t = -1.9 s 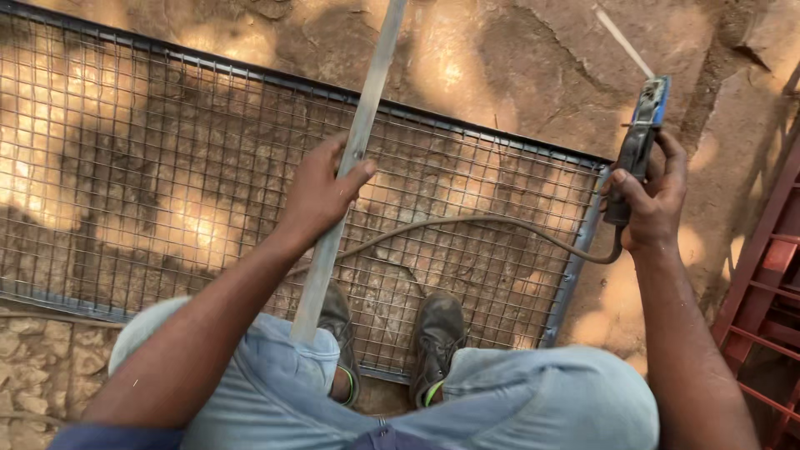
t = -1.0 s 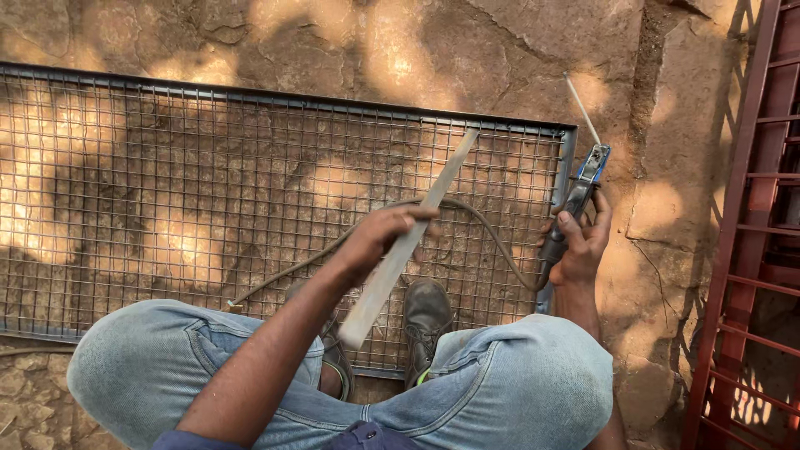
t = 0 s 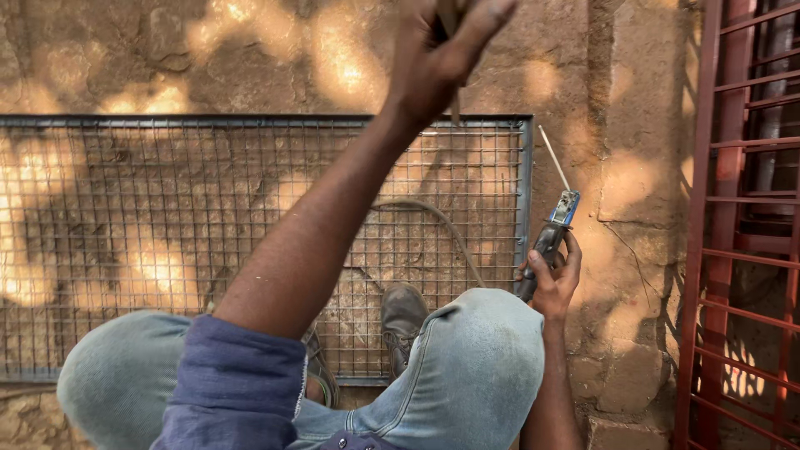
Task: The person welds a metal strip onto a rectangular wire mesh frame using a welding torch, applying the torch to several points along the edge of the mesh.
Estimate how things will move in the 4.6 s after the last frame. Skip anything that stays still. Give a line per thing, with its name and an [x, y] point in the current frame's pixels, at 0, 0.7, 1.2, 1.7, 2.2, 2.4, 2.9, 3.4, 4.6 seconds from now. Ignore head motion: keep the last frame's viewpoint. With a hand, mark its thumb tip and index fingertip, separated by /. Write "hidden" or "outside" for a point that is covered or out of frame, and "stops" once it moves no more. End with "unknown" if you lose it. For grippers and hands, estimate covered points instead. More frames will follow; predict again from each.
flat metal strip: [450, 25] [340, 63] [321, 30] [315, 24] [313, 25] [313, 23] [312, 23] [315, 23] [236, 64]
blue and black welding torch with cable: [550, 240] [502, 204] [474, 187] [472, 183] [472, 183] [472, 184] [478, 177] [482, 170] [460, 189]
left hand: [498, 8]/[471, 48] [375, 43]/[378, 85] [356, 12]/[360, 60] [347, 3]/[351, 53] [344, 2]/[353, 52] [343, 3]/[351, 55] [340, 1]/[349, 54] [341, 1]/[350, 51] [252, 36]/[276, 77]
right hand: [532, 254]/[563, 229] [482, 230]/[512, 198] [462, 210]/[485, 181] [460, 206]/[483, 177] [461, 205]/[482, 176] [460, 205]/[482, 176] [466, 201]/[488, 171] [473, 192]/[494, 160] [451, 213]/[471, 179]

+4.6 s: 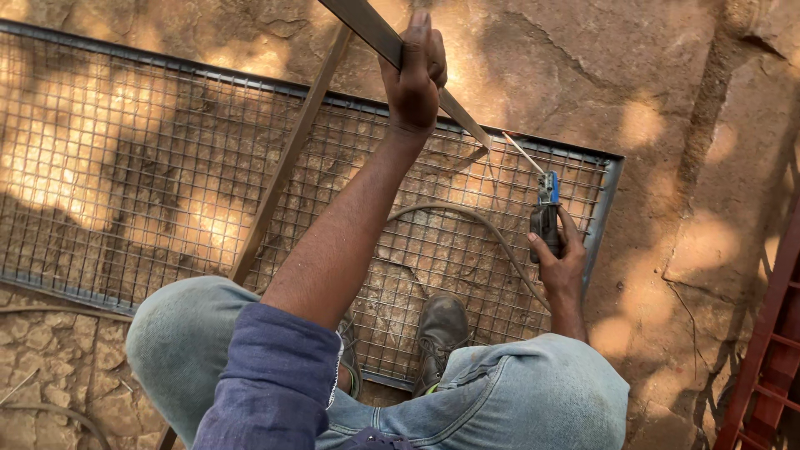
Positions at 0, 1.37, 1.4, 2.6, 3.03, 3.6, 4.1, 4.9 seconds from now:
flat metal strip: [392, 48] [290, 44] [290, 45] [284, 45] [304, 8] [333, 45] [328, 37] [327, 26]
blue and black welding torch with cable: [546, 215] [469, 176] [469, 177] [456, 166] [483, 82] [447, 188] [445, 184] [445, 181]
left hand: [420, 24]/[423, 68] [317, 20]/[330, 62] [316, 20]/[330, 61] [309, 20]/[326, 59] outside/[348, 51] [387, 92]/[386, 93] [382, 85]/[383, 90] [382, 84]/[384, 86]
right hand: [532, 237]/[559, 208] [457, 204]/[480, 168] [457, 204]/[480, 168] [461, 204]/[466, 159] [474, 79]/[486, 68] [429, 206]/[460, 186] [426, 200]/[460, 181] [427, 199]/[461, 180]

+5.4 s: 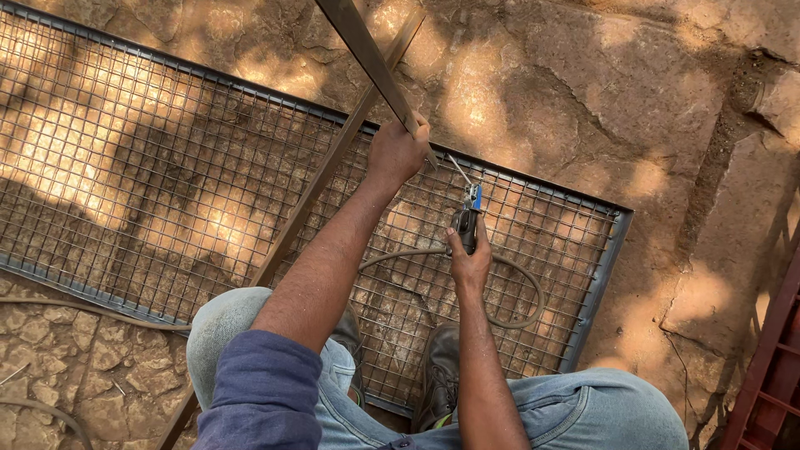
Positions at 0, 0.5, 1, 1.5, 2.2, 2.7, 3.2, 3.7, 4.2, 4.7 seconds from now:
flat metal strip: [379, 72] [382, 81] [385, 84] [387, 84] [391, 89] stops

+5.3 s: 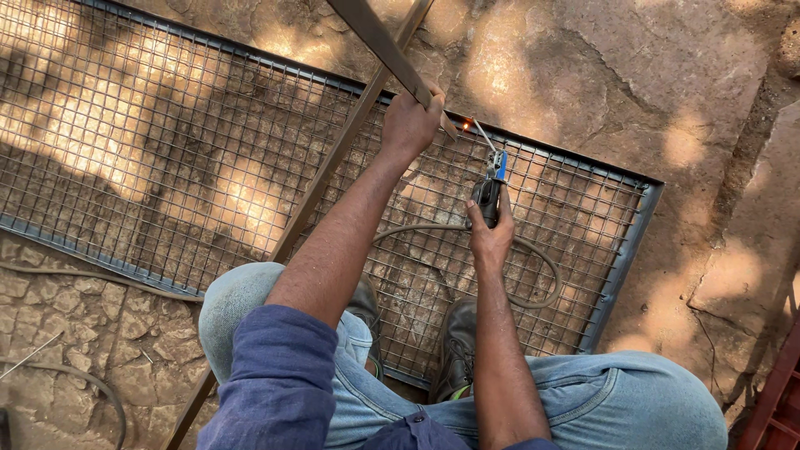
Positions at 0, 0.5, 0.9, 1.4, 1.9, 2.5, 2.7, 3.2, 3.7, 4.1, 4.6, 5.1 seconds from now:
flat metal strip: [392, 58] [325, 49] [326, 53] [337, 51] [337, 52] [337, 51] [336, 52] [337, 52] [337, 53] [314, 76] [271, 27] [226, 54]
blue and black welding torch with cable: [491, 188] [473, 176] [457, 183] [448, 175] [447, 173] [447, 171] [444, 171] [444, 170] [463, 168] [472, 174] [450, 172] [461, 161]
left hand: [437, 98]/[439, 98] [370, 74]/[366, 75] [386, 88]/[385, 87] [390, 86]/[388, 88] [390, 84]/[387, 85] [391, 87]/[388, 86] [391, 87]/[387, 85] [391, 86]/[387, 83] [393, 88]/[389, 88] [389, 102]/[386, 99] [291, 29]/[281, 25] [291, 63]/[284, 64]
right hand: [470, 207]/[506, 189] [454, 196]/[489, 178] [440, 200]/[473, 181] [431, 192]/[460, 172] [432, 188]/[460, 169] [431, 188]/[459, 169] [428, 191]/[458, 166] [426, 190]/[457, 163] [443, 186]/[478, 166] [450, 187]/[484, 172] [434, 181]/[464, 169] [444, 177]/[476, 165]

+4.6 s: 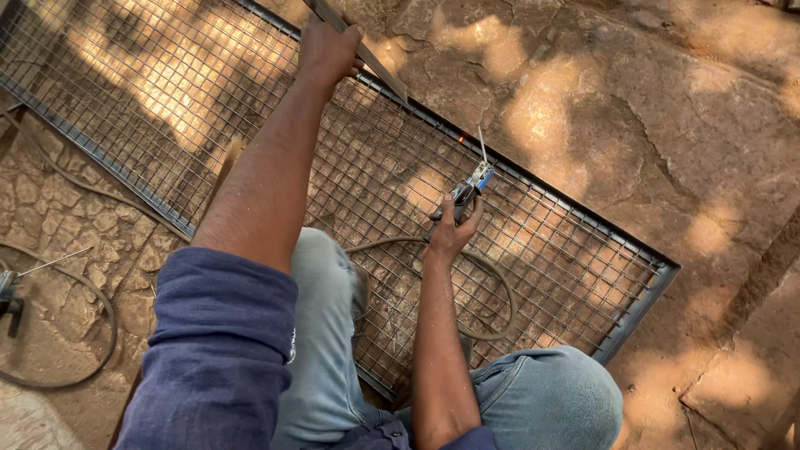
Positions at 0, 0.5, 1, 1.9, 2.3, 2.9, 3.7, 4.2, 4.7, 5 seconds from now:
flat metal strip: [340, 27] [299, 42] [274, 40] [284, 173] [288, 181] [289, 181] [316, 169] stops
blue and black welding torch with cable: [465, 194] [479, 188] [452, 174] [405, 167] [401, 168] [396, 166] [404, 157] [402, 160] [397, 152] [397, 149]
left hand: [356, 33]/[349, 28] [350, 63]/[345, 63] [335, 62]/[336, 63] [287, 168]/[296, 161] [300, 168]/[301, 157] [330, 160]/[335, 147] [321, 171]/[328, 160] [319, 177]/[325, 155] stops
right hand: [448, 197]/[480, 196] [459, 197]/[493, 196] [432, 181]/[467, 178] [386, 179]/[422, 167] [381, 181]/[418, 169] [376, 178]/[413, 167] [382, 167]/[418, 158] [382, 170]/[417, 162] [377, 165]/[412, 153] [378, 161]/[414, 150]

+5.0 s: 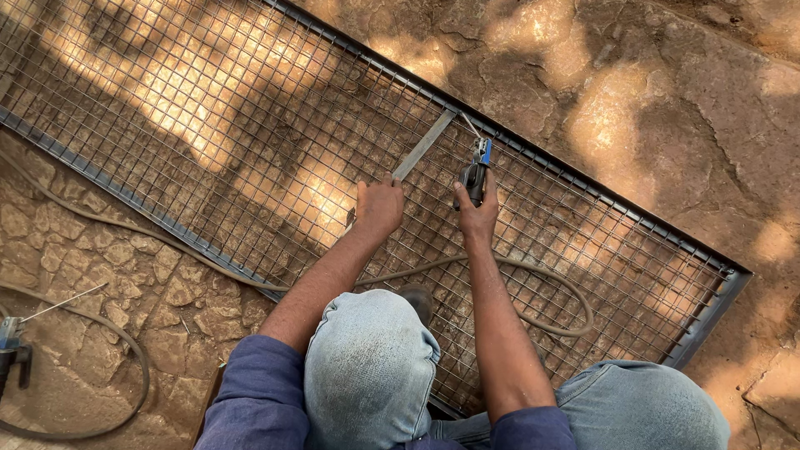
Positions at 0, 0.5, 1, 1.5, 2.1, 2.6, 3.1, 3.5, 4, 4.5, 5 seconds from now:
flat metal strip: [382, 194] [383, 194] [384, 194] [384, 193] [383, 194] [352, 209] [318, 198] [311, 187] [326, 193] [329, 187] [333, 189]
blue and black welding torch with cable: [475, 172] [475, 173] [474, 173] [473, 172] [479, 174] [480, 178] [476, 178] [471, 173] [471, 113] [428, 150] [450, 150]
left hand: [387, 207]/[392, 180] [390, 205]/[393, 182] [394, 213]/[392, 181] [395, 211]/[393, 181] [386, 207]/[392, 180] [377, 191]/[391, 175] [344, 183]/[350, 159] [354, 159]/[355, 152] [347, 179]/[352, 162] [358, 174]/[356, 170] [726, 223]/outside
right hand: [457, 188]/[492, 172] [457, 187]/[490, 172] [456, 187]/[490, 172] [452, 190]/[487, 169] [456, 189]/[493, 173] [458, 193]/[495, 176] [455, 194]/[494, 176] [450, 190]/[490, 168] [446, 139]/[491, 109] [410, 170]/[441, 147] [426, 166]/[452, 151]

